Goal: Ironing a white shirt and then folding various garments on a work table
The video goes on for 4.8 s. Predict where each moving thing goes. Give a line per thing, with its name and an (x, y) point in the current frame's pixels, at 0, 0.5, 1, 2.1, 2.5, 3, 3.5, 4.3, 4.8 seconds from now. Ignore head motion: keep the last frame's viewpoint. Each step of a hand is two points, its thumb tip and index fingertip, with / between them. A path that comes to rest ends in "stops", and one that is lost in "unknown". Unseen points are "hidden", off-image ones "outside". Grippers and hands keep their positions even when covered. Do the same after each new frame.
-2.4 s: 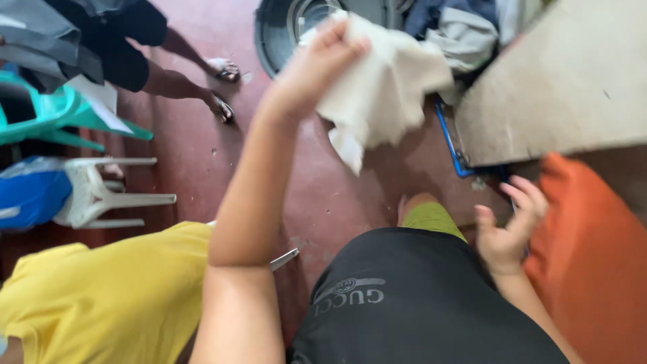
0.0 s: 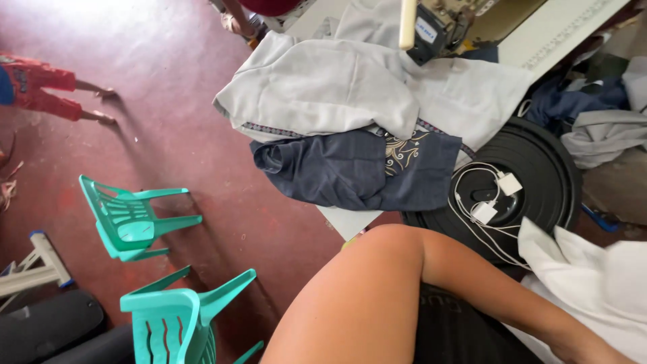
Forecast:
cream-white embroidered button-up shirt: hidden (513, 185) (340, 112) (350, 116) (352, 118) (356, 119) (360, 119) (358, 113) (354, 113)

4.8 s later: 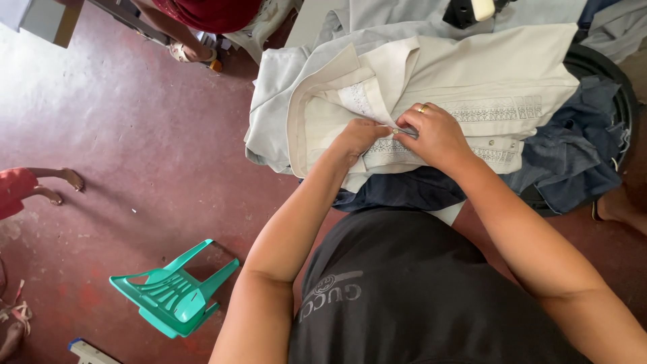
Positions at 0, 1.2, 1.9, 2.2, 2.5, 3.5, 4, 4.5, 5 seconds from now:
left hand: (391, 130)/(386, 133) (396, 129)/(389, 124) (398, 125)/(396, 118) (397, 126)/(395, 121) (388, 109)/(387, 101) (374, 101)/(379, 98) (425, 128)/(413, 121) (422, 132)/(420, 130) (419, 128)/(409, 134)
right hand: (397, 138)/(402, 127) (403, 126)/(408, 126) (403, 118)/(409, 119) (406, 118)/(409, 121) (395, 134)/(404, 134) (435, 117)/(436, 112) (430, 119)/(435, 117) (435, 128)/(436, 123) (432, 126)/(435, 123)

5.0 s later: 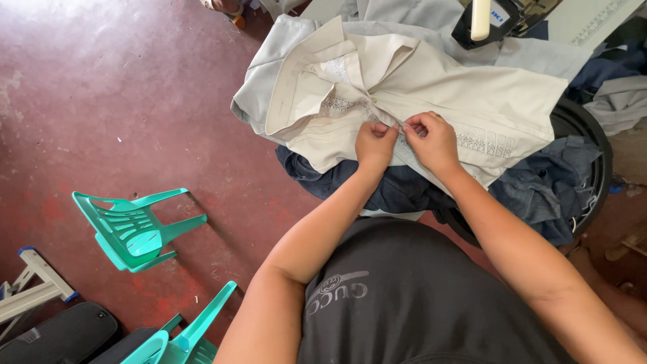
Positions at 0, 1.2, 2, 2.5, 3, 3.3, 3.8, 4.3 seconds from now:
cream-white embroidered button-up shirt: (409, 106) (395, 115) (365, 87) (383, 91) (385, 94) (390, 97) (410, 99) (414, 111)
left hand: (394, 127)/(385, 131) (402, 127)/(402, 139) (397, 125)/(396, 128) (400, 123)/(402, 125) (405, 116)/(408, 116) (406, 108)/(409, 110) (396, 122)/(411, 100) (424, 150)/(425, 153)

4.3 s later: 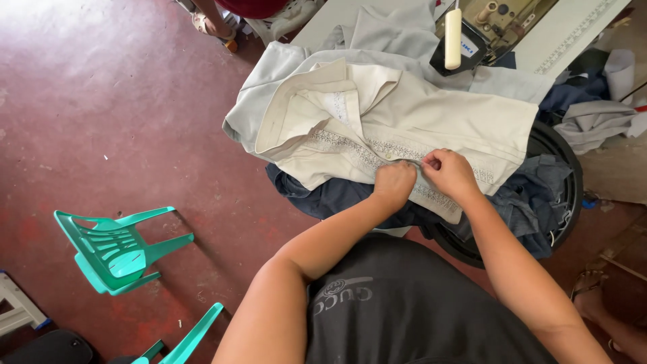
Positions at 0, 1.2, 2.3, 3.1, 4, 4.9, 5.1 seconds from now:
left hand: (406, 172)/(408, 176) (403, 175)/(400, 169) (408, 174)/(405, 169) (413, 157)/(426, 145) (415, 167)/(415, 163) (415, 161)/(418, 157) (417, 164)/(421, 157)

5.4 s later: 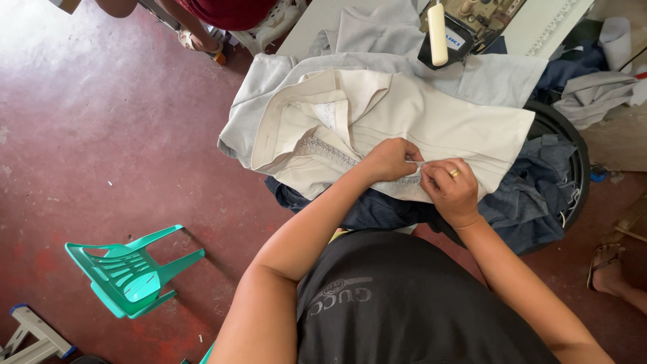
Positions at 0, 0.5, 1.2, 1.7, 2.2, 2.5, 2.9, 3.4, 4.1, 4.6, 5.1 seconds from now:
left hand: (416, 169)/(421, 162) (416, 171)/(418, 163) (413, 172)/(412, 164) (411, 172)/(410, 167) (413, 172)/(414, 164) (412, 171)/(412, 166) (414, 182)/(416, 175) (414, 172)/(413, 162) (410, 171)/(410, 166) (410, 166)/(411, 142) (405, 164)/(407, 155)
right hand: (425, 165)/(426, 170) (419, 166)/(423, 171) (413, 173)/(422, 173) (417, 175)/(421, 171) (420, 174)/(419, 167) (417, 174)/(418, 166) (415, 184)/(413, 172) (414, 169)/(418, 165) (417, 174)/(421, 170) (419, 158)/(425, 159) (417, 156)/(421, 161)

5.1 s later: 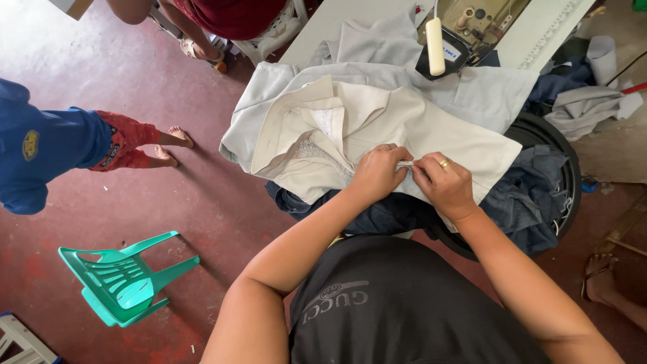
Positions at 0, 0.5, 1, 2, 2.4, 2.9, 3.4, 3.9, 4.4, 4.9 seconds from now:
left hand: (404, 170)/(406, 161) (399, 169)/(404, 163) (403, 168)/(404, 161) (405, 165)/(409, 151) (405, 153)/(410, 145) (436, 181)/(440, 169) (410, 180)/(413, 184) (427, 184)/(426, 182) (426, 181)/(419, 177) (431, 181)/(427, 179)
right hand: (416, 162)/(419, 166) (411, 168)/(415, 171) (414, 165)/(417, 163) (414, 153)/(422, 154) (418, 153)/(420, 150) (437, 163)/(439, 158) (436, 175)/(443, 174) (436, 183)/(436, 180) (434, 186)/(436, 178) (437, 182)/(441, 181)

